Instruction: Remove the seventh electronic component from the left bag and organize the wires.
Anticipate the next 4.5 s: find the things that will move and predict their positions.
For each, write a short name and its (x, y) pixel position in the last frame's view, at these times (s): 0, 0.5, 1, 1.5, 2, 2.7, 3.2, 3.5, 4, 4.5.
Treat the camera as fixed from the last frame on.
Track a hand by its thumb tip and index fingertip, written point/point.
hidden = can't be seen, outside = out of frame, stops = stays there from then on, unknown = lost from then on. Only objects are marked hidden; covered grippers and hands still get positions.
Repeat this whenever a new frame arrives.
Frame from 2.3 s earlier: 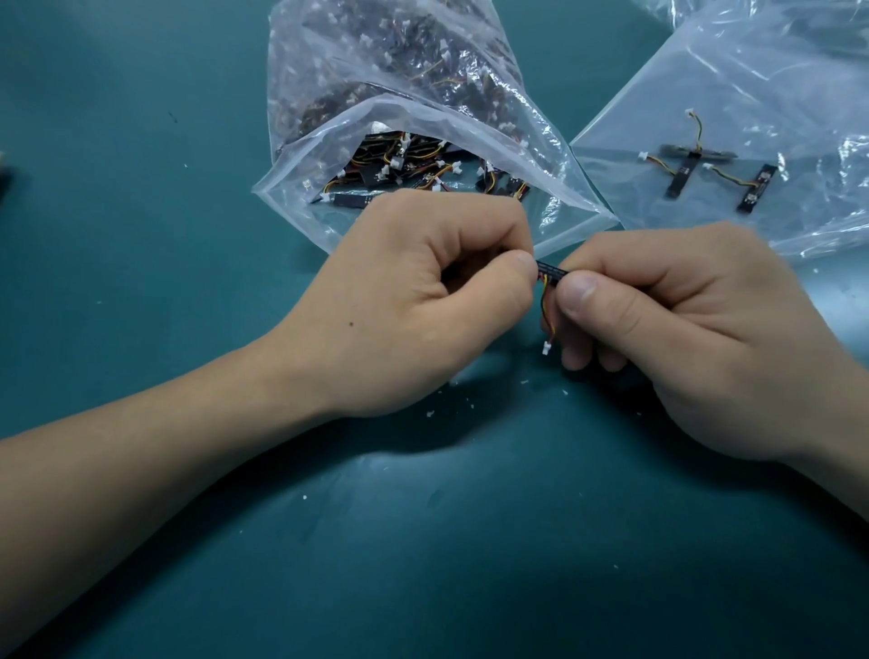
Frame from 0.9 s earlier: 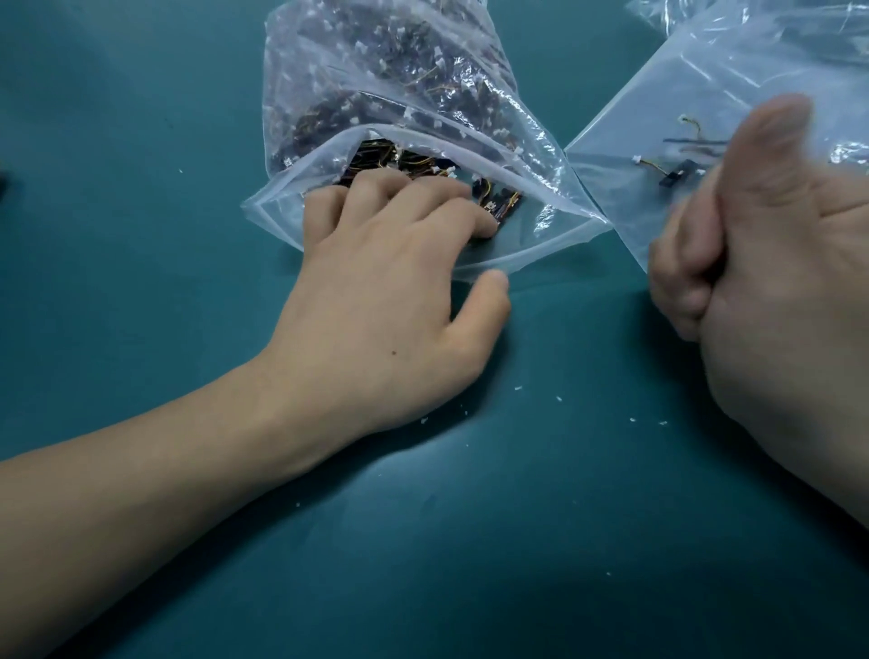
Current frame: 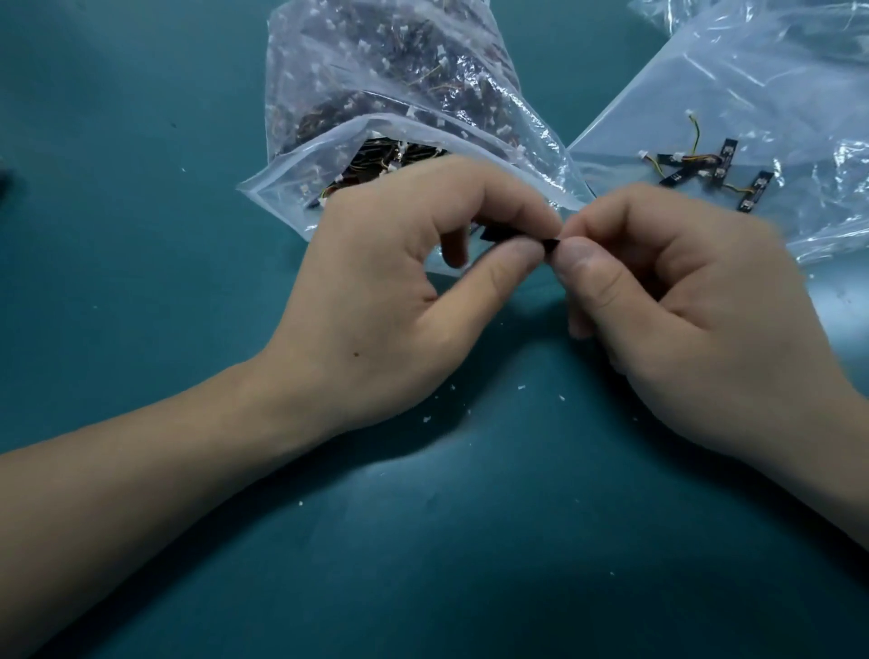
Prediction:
black circuit strip with wires: (540, 243) (566, 239) (550, 287) (557, 257) (556, 255) (552, 254) (553, 260) (549, 259) (552, 261) (552, 269)
left hand: (518, 236)/(539, 224) (521, 249)/(527, 265) (505, 286)/(476, 323) (530, 244)/(501, 268) (521, 250)/(514, 255) (515, 232)/(497, 305) (513, 250)/(506, 295) (507, 255)/(500, 299) (508, 254)/(494, 303) (508, 263)/(492, 310)
right hand: (559, 248)/(559, 255) (574, 241)/(587, 247) (579, 243)/(577, 277) (563, 259)/(584, 269) (566, 257)/(591, 265) (561, 259)/(593, 222) (579, 238)/(578, 283) (577, 243)/(575, 275) (580, 244)/(568, 287) (580, 257)/(573, 306)

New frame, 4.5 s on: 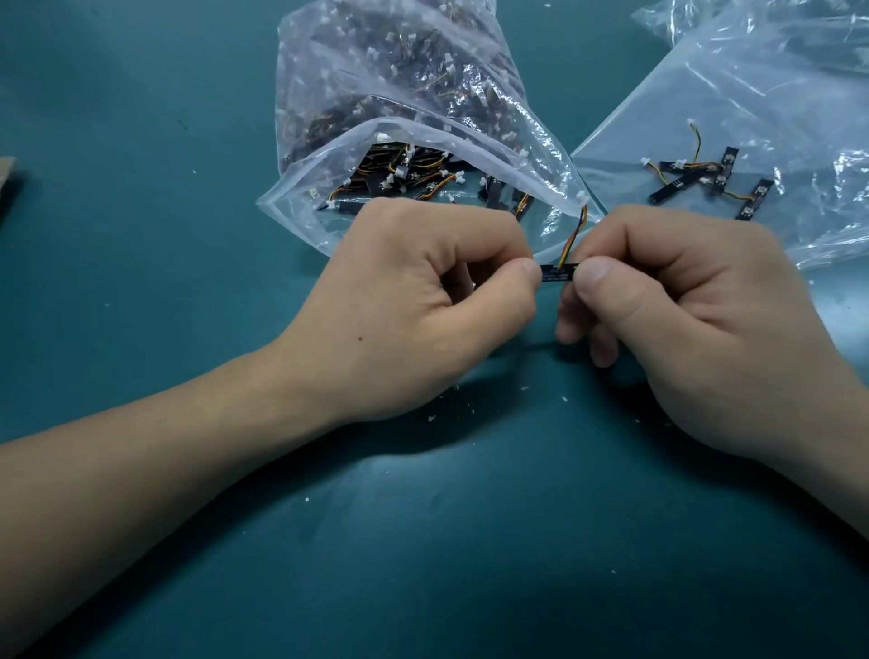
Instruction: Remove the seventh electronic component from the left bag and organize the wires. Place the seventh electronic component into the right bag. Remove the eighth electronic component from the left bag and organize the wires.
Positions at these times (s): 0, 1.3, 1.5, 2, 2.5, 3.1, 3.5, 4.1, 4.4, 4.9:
black circuit strip with wires: (558, 273) (664, 123) (748, 146) stops
black circuit strip with wires: hidden hidden hidden hidden (511, 260) (560, 258) (539, 285) (551, 270) stops
left hand: (513, 267)/(497, 313) (480, 211)/(497, 229) (500, 278)/(507, 257) (472, 255)/(515, 237) (487, 217)/(486, 216) (521, 253)/(519, 279) (545, 235)/(518, 284) (520, 274)/(505, 298) (515, 265)/(506, 295) (514, 264)/(502, 294)
right hand: (584, 262)/(577, 310) (664, 183)/(611, 204) (656, 192)/(628, 148) (601, 238)/(579, 244) (537, 292)/(533, 269) (593, 237)/(581, 271) (556, 269)/(565, 298) (577, 261)/(558, 294) (576, 262)/(556, 298) (571, 265)/(550, 296)

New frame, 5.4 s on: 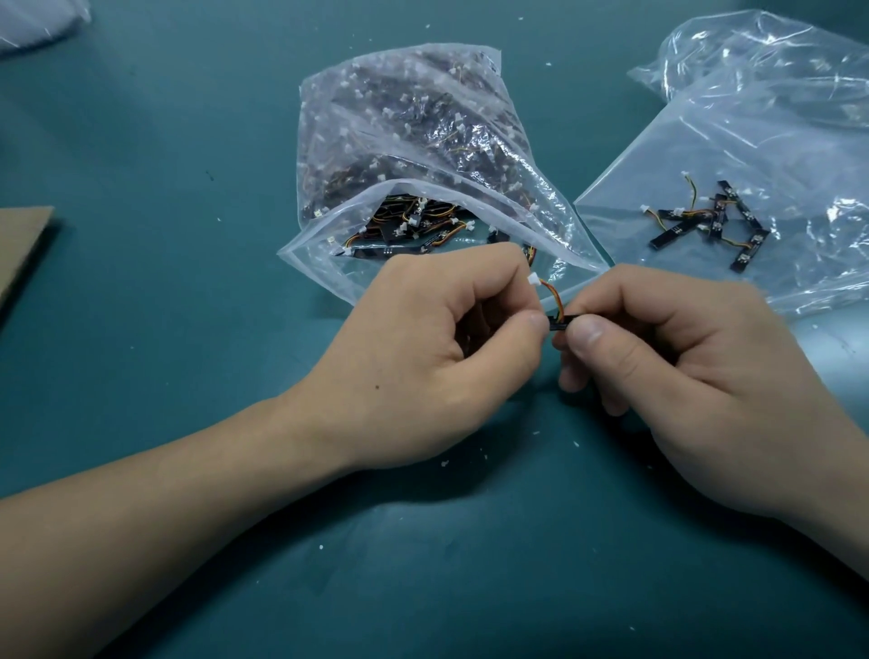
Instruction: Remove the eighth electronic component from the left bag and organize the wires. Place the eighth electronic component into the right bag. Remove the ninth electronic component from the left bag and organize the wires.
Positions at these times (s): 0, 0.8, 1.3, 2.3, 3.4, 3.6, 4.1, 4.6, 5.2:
black circuit strip with wires: (559, 322) (568, 329) (562, 321) (735, 165) hidden hidden (688, 256) stops
black circuit strip with wires: hidden hidden hidden hidden (580, 287) (580, 288) (555, 335) (556, 336) (569, 330)
left hand: (530, 315)/(513, 343) (533, 315)/(519, 343) (526, 307)/(514, 338) (513, 316)/(519, 314) (501, 282)/(559, 274) (526, 303)/(568, 284) (547, 309)/(519, 343) (552, 302)/(512, 344) (543, 335)/(513, 371)
right hand: (579, 321)/(563, 348) (586, 325)/(579, 368) (577, 326)/(577, 375) (699, 214)/(666, 168) (627, 253)/(607, 305) (625, 257)/(604, 303) (561, 323)/(567, 363) (581, 327)/(564, 374) (601, 313)/(567, 352)

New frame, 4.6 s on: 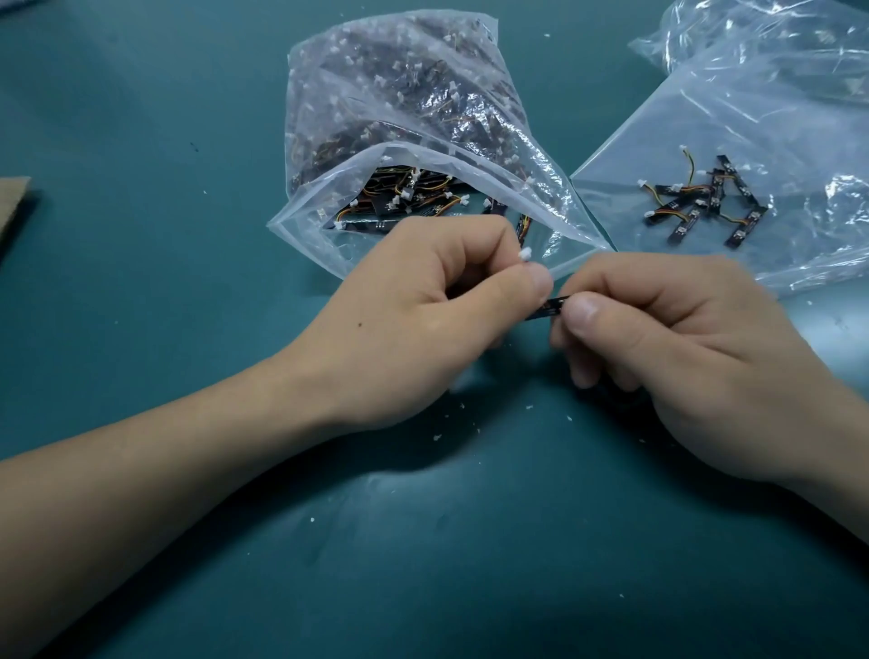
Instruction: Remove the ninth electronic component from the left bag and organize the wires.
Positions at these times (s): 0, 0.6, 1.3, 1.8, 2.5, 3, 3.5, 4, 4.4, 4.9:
black circuit strip with wires: (550, 308) (563, 302) (573, 284) (567, 296) (564, 297) (565, 303) (563, 299) (568, 308) (569, 315) (570, 296)
left hand: (546, 274)/(505, 317) (536, 308)/(506, 345) (548, 295)/(538, 335) (555, 306)/(538, 352) (544, 300)/(526, 347) (544, 302)/(511, 356) (533, 298)/(518, 354) (537, 304)/(518, 361) (539, 307)/(515, 367) (539, 295)/(523, 357)
right hand: (575, 299)/(558, 348) (596, 284)/(560, 325) (610, 266)/(569, 307) (590, 272)/(565, 325) (583, 278)/(567, 329) (587, 284)/(562, 336) (589, 280)/(559, 325) (592, 281)/(561, 330) (585, 272)/(563, 331) (602, 276)/(558, 315)

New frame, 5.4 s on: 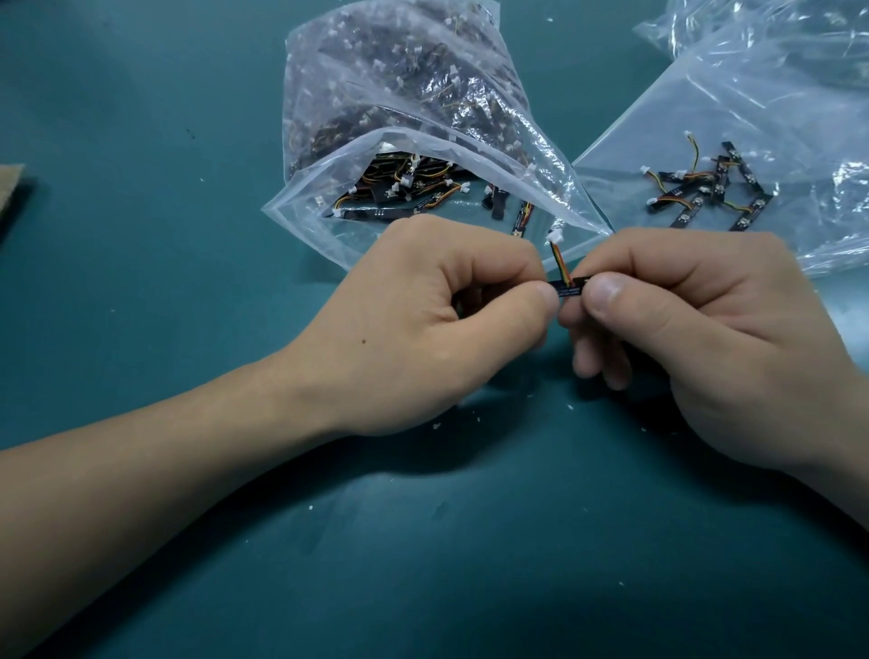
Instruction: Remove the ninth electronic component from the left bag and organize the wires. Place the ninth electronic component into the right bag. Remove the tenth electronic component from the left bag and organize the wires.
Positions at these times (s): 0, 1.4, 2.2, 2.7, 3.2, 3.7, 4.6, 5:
black circuit strip with wires: (569, 288) (555, 315) (813, 186) stops
black circuit strip with wires: (521, 221) (521, 221) (521, 221) (551, 247) (544, 248) (551, 263) (554, 272) (555, 265)
left hand: (535, 294)/(515, 348) (514, 305)/(488, 353) (529, 311)/(526, 267) (539, 249)/(533, 212) (525, 256)/(509, 275) (530, 269)/(518, 287) (529, 275)/(518, 296) (531, 266)/(520, 291)
right hand: (599, 269)/(562, 309) (568, 305)/(556, 368) (577, 288)/(540, 231) (585, 259)/(558, 270) (629, 206)/(577, 264) (576, 266)/(568, 293) (577, 268)/(572, 294) (581, 261)/(570, 285)

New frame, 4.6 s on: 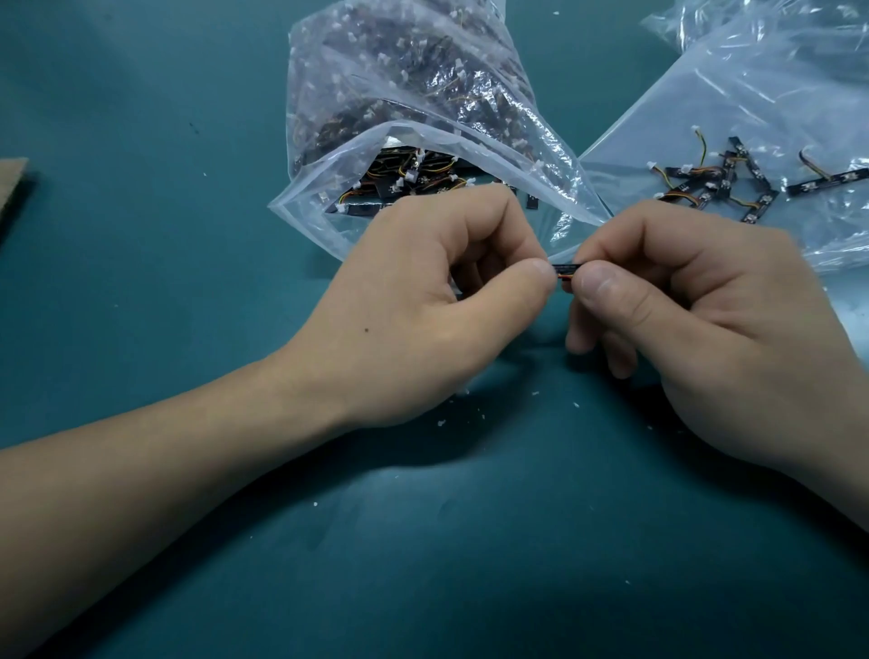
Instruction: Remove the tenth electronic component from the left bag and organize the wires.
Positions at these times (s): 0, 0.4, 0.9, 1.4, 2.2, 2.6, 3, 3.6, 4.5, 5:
black circuit strip with wires: (562, 269) (563, 261) (564, 236) (577, 249) (567, 253) (577, 273) (573, 283) (575, 273) (567, 279) (558, 311)
left hand: (536, 271)/(525, 293) (538, 262)/(527, 288) (536, 241)/(529, 269) (537, 262)/(525, 285) (541, 258)/(525, 297) (551, 282)/(530, 317) (542, 289)/(523, 327) (543, 273)/(523, 314) (530, 282)/(521, 324) (519, 296)/(501, 336)
right hand: (585, 265)/(580, 291) (589, 258)/(578, 282) (584, 260)/(581, 305) (596, 252)/(583, 272) (601, 248)/(570, 283) (613, 263)/(585, 302) (609, 263)/(583, 299) (604, 246)/(584, 300) (599, 259)/(574, 302) (581, 308)/(619, 378)

